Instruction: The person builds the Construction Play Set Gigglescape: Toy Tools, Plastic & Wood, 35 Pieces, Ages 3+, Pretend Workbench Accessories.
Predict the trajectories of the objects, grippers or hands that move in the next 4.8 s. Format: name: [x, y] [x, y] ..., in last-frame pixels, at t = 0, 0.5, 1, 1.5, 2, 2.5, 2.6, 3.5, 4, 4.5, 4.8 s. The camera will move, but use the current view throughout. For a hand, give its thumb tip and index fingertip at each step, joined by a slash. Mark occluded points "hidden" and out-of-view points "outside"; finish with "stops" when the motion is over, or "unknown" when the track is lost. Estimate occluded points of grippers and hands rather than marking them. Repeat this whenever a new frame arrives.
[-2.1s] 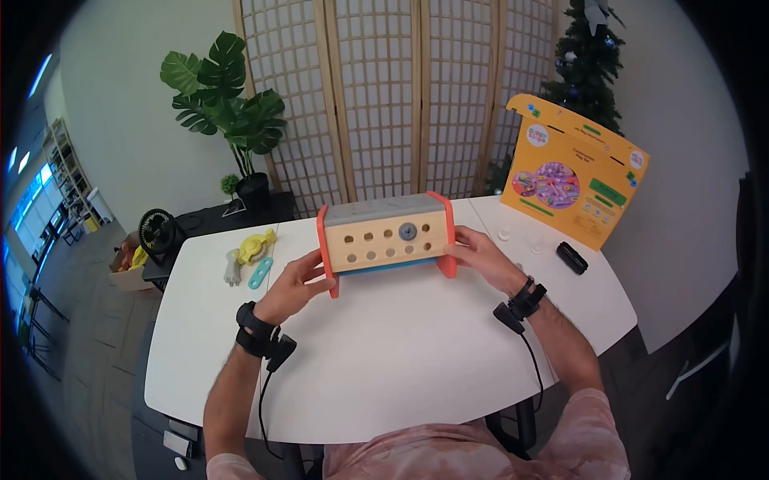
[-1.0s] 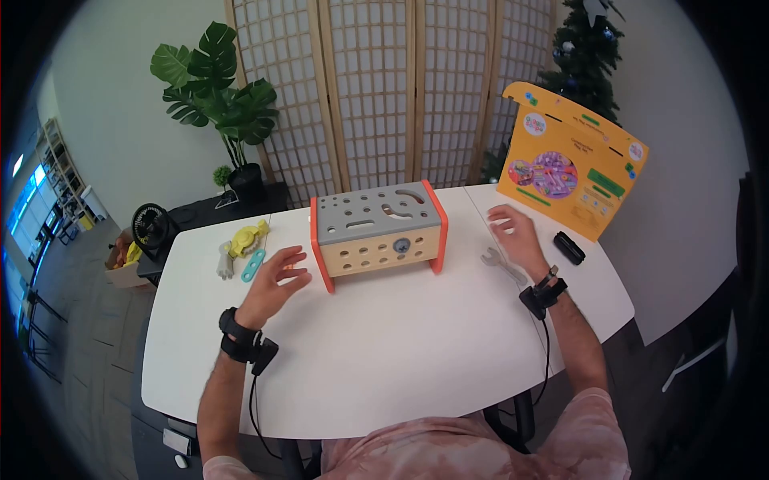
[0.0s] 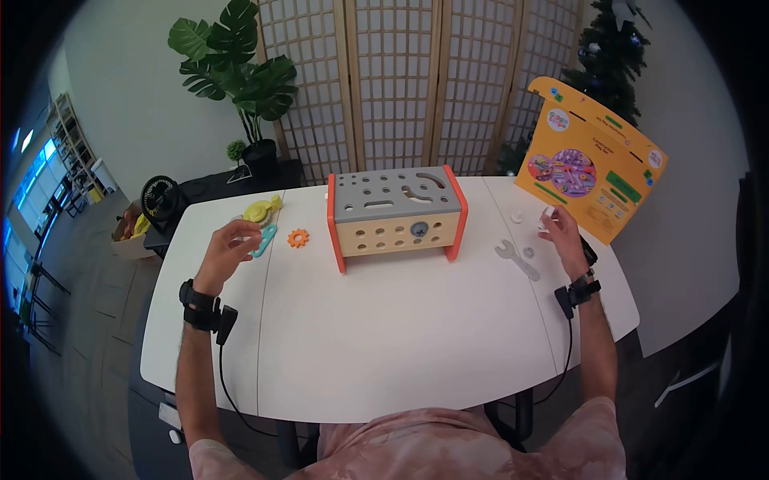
orange gear: [298, 238] [298, 238] [298, 245] [313, 236] [366, 242] [381, 237] stops
long white bolt: [548, 216] [495, 230] [478, 244] [472, 253] [455, 253] [391, 258] [386, 255] [379, 240] stops
left hand: [259, 236]/[259, 226] [299, 244]/[293, 229] [298, 250]/[293, 237] [310, 236]/[306, 226] [355, 239]/[355, 229] [368, 234]/[366, 226] [369, 235]/[368, 227] [360, 214]/[363, 190] stops
right hand: [544, 213]/[543, 210] [497, 231]/[489, 223] [477, 250]/[475, 240] [467, 260]/[461, 251] [458, 260]/[445, 248] [394, 274]/[383, 259] [386, 266]/[376, 252] [377, 249]/[385, 197] [377, 245]/[383, 203] [379, 249]/[378, 202] [413, 268]/[444, 274]

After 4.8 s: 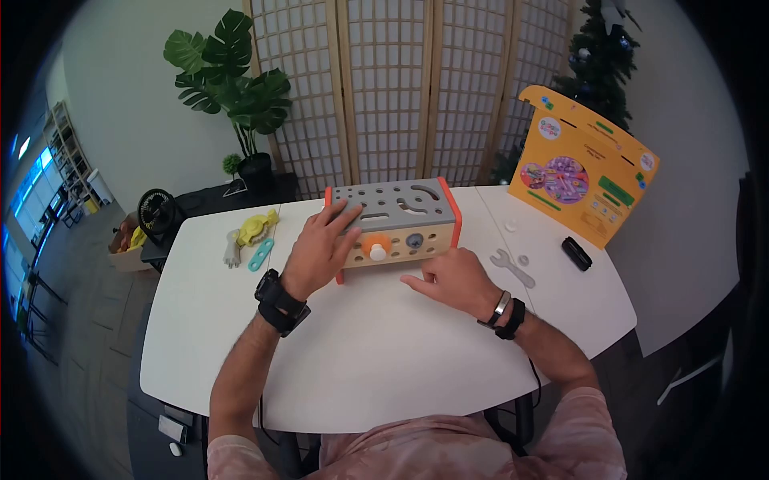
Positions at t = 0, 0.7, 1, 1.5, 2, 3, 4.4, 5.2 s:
short white screw knob: [511, 226] [500, 205] [495, 197] [488, 184] [447, 191] [438, 203] stops
right hand: [409, 280]/[439, 285] [509, 224]/[506, 220] [520, 229]/[515, 227] [489, 192]/[489, 179] [446, 198]/[440, 179] [442, 207]/[439, 191] [441, 218]/[450, 201] [439, 220]/[444, 193]

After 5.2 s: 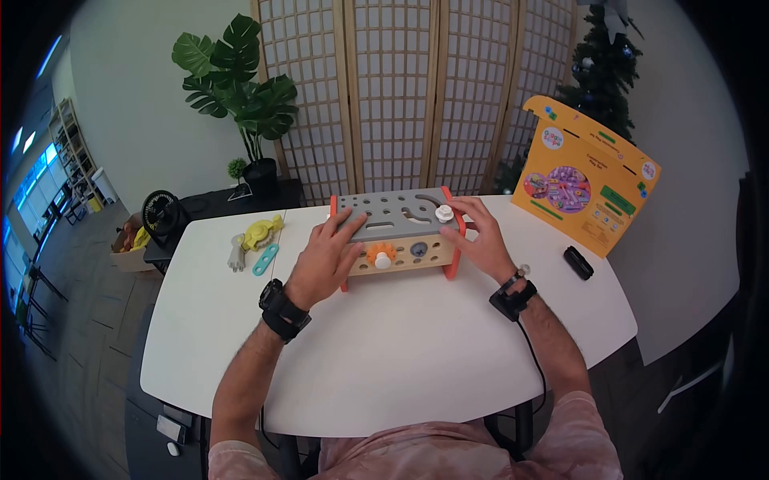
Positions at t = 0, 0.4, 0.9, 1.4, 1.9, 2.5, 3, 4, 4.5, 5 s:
yellow toy circular saw: [256, 236] [256, 236] [256, 236] [256, 236] [256, 236] [256, 236] [259, 233] [343, 167] [344, 182] [367, 193]
left hand: [359, 244]/[362, 215] [359, 244]/[362, 215] [359, 244]/[362, 215] [359, 244]/[362, 215] [359, 244]/[362, 215] [345, 239]/[342, 206] [248, 247]/[228, 238] [338, 184]/[344, 171] [340, 196]/[345, 182] [343, 204]/[346, 194]
right hand: [443, 228]/[448, 202] [446, 219]/[447, 203] [442, 232]/[449, 203] [448, 217]/[446, 203] [447, 220]/[448, 201] [438, 239]/[448, 195] [439, 242]/[451, 192] [438, 241]/[450, 193] [439, 242]/[451, 194] [456, 240]/[456, 195]

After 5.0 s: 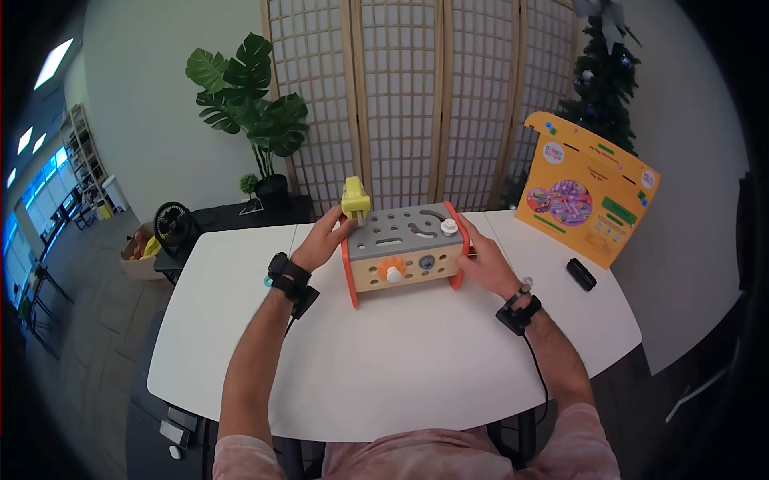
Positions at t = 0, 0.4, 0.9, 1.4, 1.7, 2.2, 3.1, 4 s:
teal strip with holes: [268, 282] [268, 282] [268, 282] [268, 282] [268, 282] [268, 282] [296, 254] [380, 251]
left hand: [353, 220]/[356, 210] [362, 234]/[356, 236] [391, 271]/[356, 237] [393, 273]/[352, 240] [391, 271]/[352, 236] [376, 271]/[345, 224] [285, 269]/[278, 259] [370, 263]/[369, 243]
right hand: [460, 254]/[460, 211] [457, 232]/[459, 218] [446, 217]/[447, 209] [440, 214]/[440, 203] [439, 214]/[443, 205] [443, 218]/[443, 204] [470, 240]/[467, 233] [408, 258]/[402, 244]

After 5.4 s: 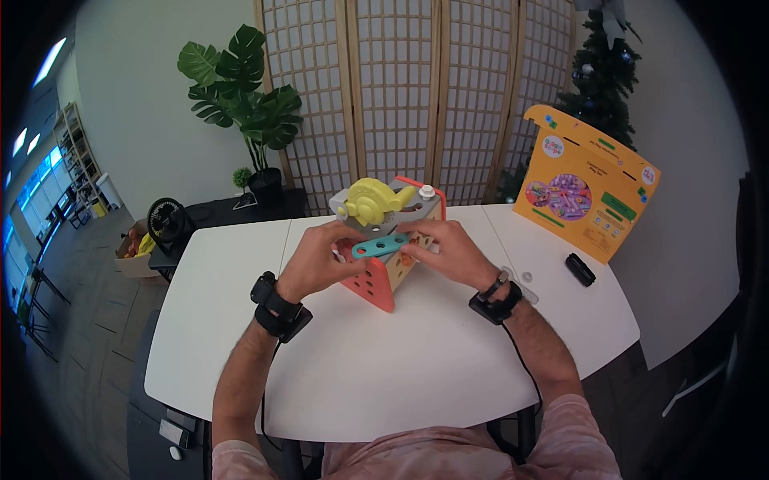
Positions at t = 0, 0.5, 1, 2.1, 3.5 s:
small gray nut: [526, 276] [526, 276] hidden [436, 283] [414, 284]
left hand: [364, 260]/[362, 239] [330, 276]/[328, 250] [317, 294]/[315, 278] [318, 296]/[316, 283] [318, 300]/[316, 288]
right hand: [407, 248]/[401, 230] [502, 242]/[496, 233] [526, 274]/[518, 272] [438, 283]/[437, 280] [427, 285]/[421, 280]

